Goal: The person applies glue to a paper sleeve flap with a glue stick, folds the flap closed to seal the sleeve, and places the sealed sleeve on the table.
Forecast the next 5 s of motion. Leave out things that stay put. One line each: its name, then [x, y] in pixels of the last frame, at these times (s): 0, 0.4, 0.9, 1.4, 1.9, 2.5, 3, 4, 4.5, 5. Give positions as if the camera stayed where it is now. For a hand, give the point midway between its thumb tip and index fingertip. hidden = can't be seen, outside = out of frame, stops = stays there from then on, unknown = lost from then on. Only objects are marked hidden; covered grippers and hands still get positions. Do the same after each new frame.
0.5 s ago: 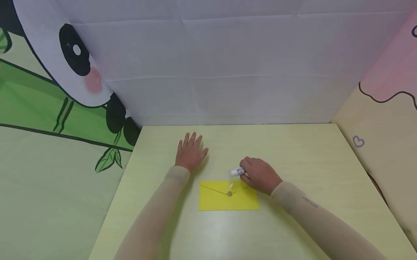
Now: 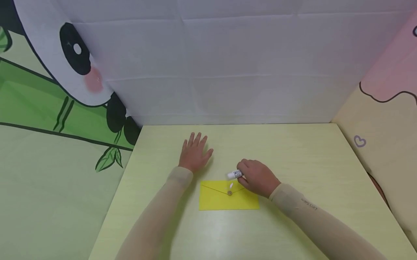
left hand: [203, 142] [211, 143] [218, 145] [223, 150] [228, 164] [231, 173] stops

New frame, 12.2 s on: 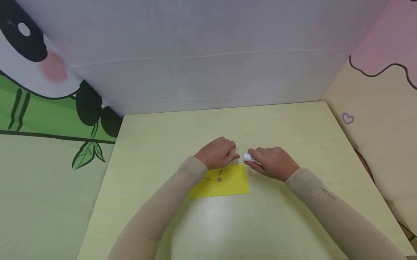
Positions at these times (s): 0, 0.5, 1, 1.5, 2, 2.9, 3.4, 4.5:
white glue stick: [251, 157] [254, 158] [255, 159] [256, 160] [258, 160] [259, 160] [259, 160] [254, 161]
clear glue stick cap: [235, 152] [240, 152] [245, 152] hidden hidden hidden hidden hidden
left hand: [229, 156] [236, 154] [241, 152] [246, 153] [249, 156] [250, 156] [251, 157] [243, 153]
right hand: [244, 158] [247, 159] [249, 160] [250, 161] [252, 161] [253, 160] [254, 161] [248, 162]

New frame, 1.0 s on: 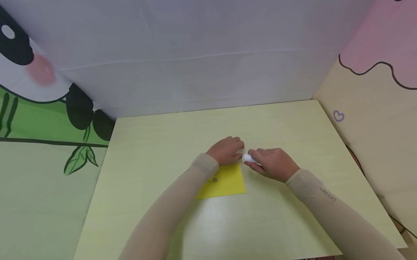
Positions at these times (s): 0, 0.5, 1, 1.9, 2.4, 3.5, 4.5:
left hand: [236, 151] [241, 153] [244, 155] [246, 156] [247, 156] [239, 152] [223, 148]

